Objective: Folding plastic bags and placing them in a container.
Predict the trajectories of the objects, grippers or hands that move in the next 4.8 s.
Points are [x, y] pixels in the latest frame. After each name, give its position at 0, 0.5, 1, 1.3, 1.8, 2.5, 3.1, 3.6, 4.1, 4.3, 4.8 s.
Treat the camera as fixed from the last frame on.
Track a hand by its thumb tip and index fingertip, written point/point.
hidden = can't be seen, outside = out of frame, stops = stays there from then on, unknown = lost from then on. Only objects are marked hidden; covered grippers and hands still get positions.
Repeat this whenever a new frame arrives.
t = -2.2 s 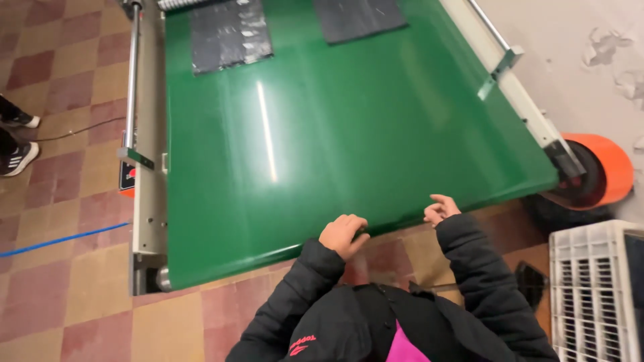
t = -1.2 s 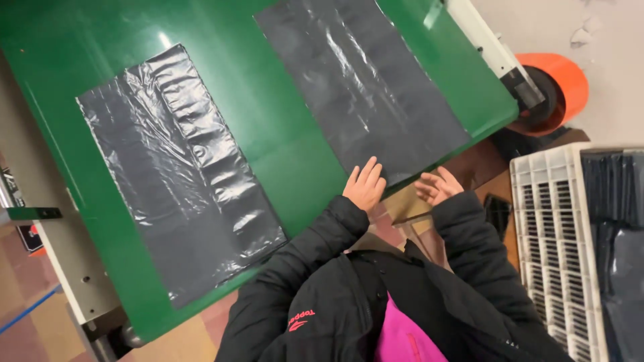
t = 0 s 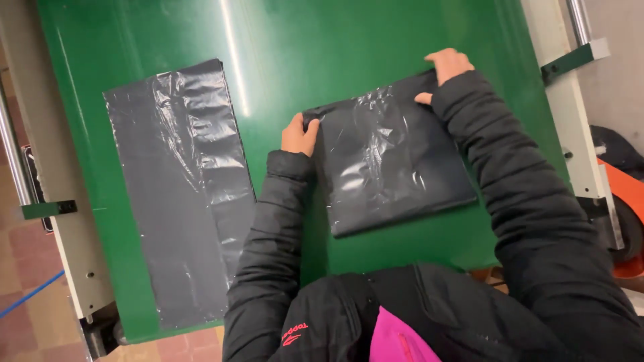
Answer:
dark gray plastic bag: [390, 153] [395, 162] [405, 191] [403, 193] [437, 200] [442, 200] stops
dark gray plastic bag: [183, 193] [183, 193] [183, 193] [183, 193] [183, 193] [183, 193] [225, 187] [262, 209] [274, 202] [275, 200] [265, 214]
left hand: [316, 120]/[312, 116] [333, 141]/[371, 134] [342, 193]/[322, 174] [367, 227]/[365, 216] [399, 173]/[402, 203] [327, 296]/[307, 258] [239, 305]/[219, 286] [198, 265]/[198, 258] [202, 168]/[196, 167] [217, 176]/[201, 170] [167, 206]/[211, 199]
right hand: [417, 94]/[432, 57] [412, 107]/[408, 93] [450, 180]/[442, 175] [449, 190]/[440, 181] [424, 230]/[419, 218] [367, 265]/[370, 244] [283, 274]/[267, 265] [317, 239]/[315, 227] [277, 154]/[281, 131] [279, 156]/[288, 137] [289, 236]/[281, 233]

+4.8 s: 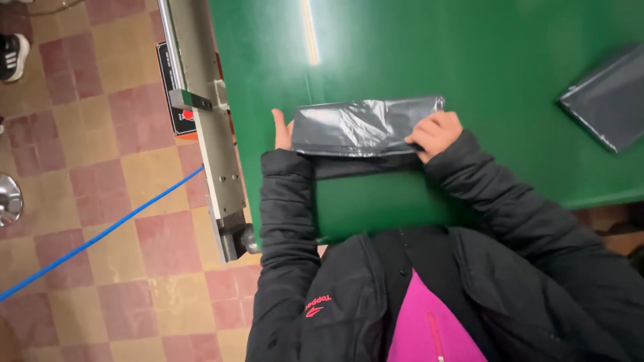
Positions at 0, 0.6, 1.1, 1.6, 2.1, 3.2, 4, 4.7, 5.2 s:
dark gray plastic bag: [609, 101] [609, 101] [609, 101] [609, 101] hidden outside hidden hidden hidden
dark gray plastic bag: [367, 134] [412, 154] [427, 151] [431, 153] outside outside hidden hidden hidden
dark gray plastic bag: hidden hidden hidden hidden hidden hidden outside outside [517, 139]
left hand: [272, 112]/[313, 112] [351, 193]/[344, 191] [397, 137]/[384, 132] [407, 132]/[396, 124] [632, 78]/[612, 75] outside [560, 228]/[569, 210] [539, 240]/[552, 202] [504, 203]/[502, 196]
right hand: [419, 146]/[412, 141] [392, 202]/[376, 182] [434, 163]/[427, 153] [413, 180]/[420, 171] outside outside outside outside/[621, 200] [629, 205]/outside

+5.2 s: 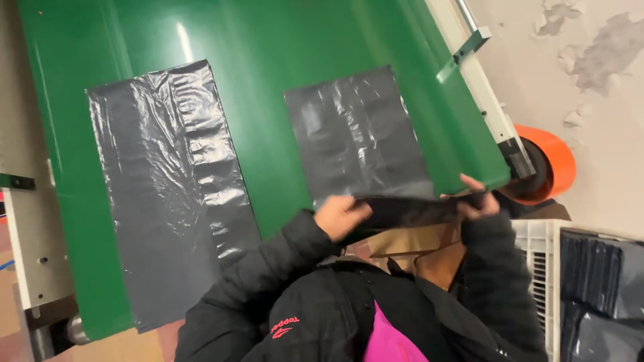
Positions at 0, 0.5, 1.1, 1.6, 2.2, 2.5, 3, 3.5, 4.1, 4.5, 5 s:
dark gray plastic bag: [362, 151] [330, 121] [318, 109] [333, 124] [357, 145] [361, 151] [387, 156] stops
dark gray plastic bag: [173, 191] [173, 191] [173, 191] [173, 191] [173, 191] [173, 191] [173, 191] [73, 257] [177, 139] [179, 112] [167, 127]
left hand: [367, 211]/[367, 207] [272, 95]/[263, 93] [268, 96]/[300, 104] [289, 137]/[273, 122] [346, 176]/[340, 171] [338, 143]/[328, 149] [255, 276]/[232, 229] [157, 307]/[151, 290] [163, 108]/[158, 103] [174, 107]/[158, 97] [114, 139]/[165, 134]
right hand: [457, 205]/[462, 176] [358, 75]/[364, 56] [339, 69]/[339, 61] [381, 141]/[374, 135] [338, 192]/[329, 179] [378, 169]/[373, 172] [298, 241]/[291, 215] [247, 277]/[230, 273] [248, 105]/[260, 104] [249, 113]/[256, 94] [251, 150]/[240, 145]

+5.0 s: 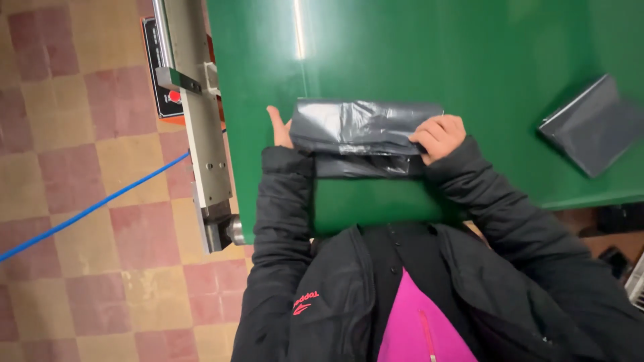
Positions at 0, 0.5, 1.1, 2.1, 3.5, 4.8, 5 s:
dark gray plastic bag: [596, 126] [596, 126] [596, 126] [596, 126] [570, 128] hidden hidden
dark gray plastic bag: [364, 136] [359, 146] [360, 153] [396, 161] [526, 113] hidden hidden
left hand: [267, 112]/[311, 104] [308, 148]/[292, 130] [305, 158]/[289, 135] [377, 186]/[376, 183] [585, 113]/[571, 93] [585, 192]/[579, 178] [599, 227]/[615, 196]
right hand: [422, 140]/[413, 136] [419, 171]/[414, 166] [426, 132]/[428, 128] [388, 216]/[380, 197] [600, 133]/[628, 123] outside outside

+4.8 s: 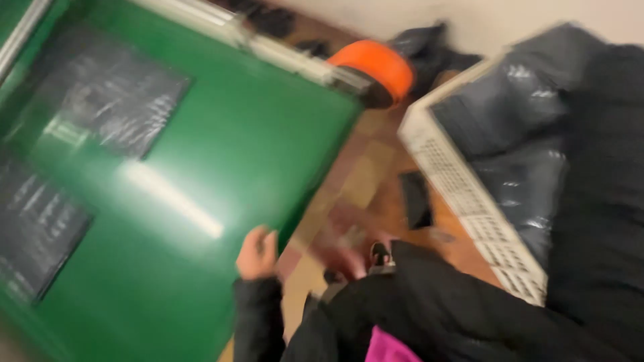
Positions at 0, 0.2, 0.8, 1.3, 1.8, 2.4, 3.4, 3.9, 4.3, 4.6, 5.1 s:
dark gray plastic bag: [111, 88] [111, 88] [255, 190] [237, 211] [230, 207] [222, 217] [268, 218] [286, 201] stops
dark gray plastic bag: [36, 229] [36, 229] [36, 229] [36, 229] [36, 229] [36, 229] [36, 229] [36, 229] outside outside [154, 325]
left hand: [273, 235]/[264, 230] [303, 244]/[275, 228] [309, 255]/[305, 250] [183, 239]/[182, 229] [175, 229]/[166, 232] [174, 271]/[195, 240] [236, 229]/[245, 236] [244, 316]/[210, 304] outside outside [83, 341]/[82, 341]
right hand: [454, 94]/[450, 91] [374, 121]/[372, 121] [365, 194]/[355, 189] [251, 158]/[237, 142] [225, 166]/[212, 149] [265, 197]/[252, 194] [292, 224]/[286, 222] [279, 253]/[277, 232] outside [268, 360]/outside [136, 278]/[138, 268]

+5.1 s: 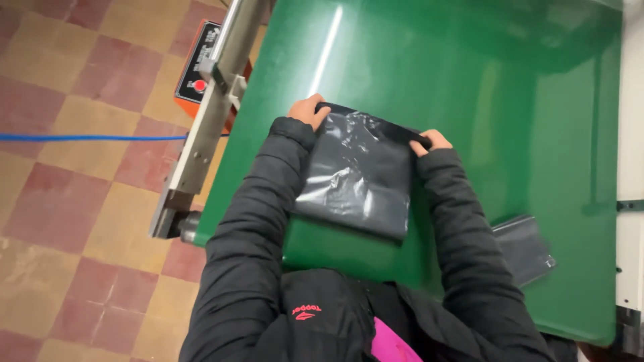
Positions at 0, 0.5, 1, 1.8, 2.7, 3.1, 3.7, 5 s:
dark gray plastic bag: [523, 249] [523, 249] [523, 249] [523, 249] [523, 261] [523, 267] outside hidden
dark gray plastic bag: [360, 171] [353, 179] [335, 188] [366, 200] [485, 227] [465, 222] outside hidden
left hand: [330, 111]/[325, 107] [361, 144]/[356, 141] [269, 153]/[281, 150] [353, 175]/[352, 186] [519, 230]/[507, 220] [515, 248]/[516, 237] outside outside
right hand: [411, 140]/[419, 137] [400, 142]/[406, 134] [379, 221]/[373, 215] [386, 230]/[386, 217] [531, 260]/[554, 258] [528, 277]/[564, 268] outside outside

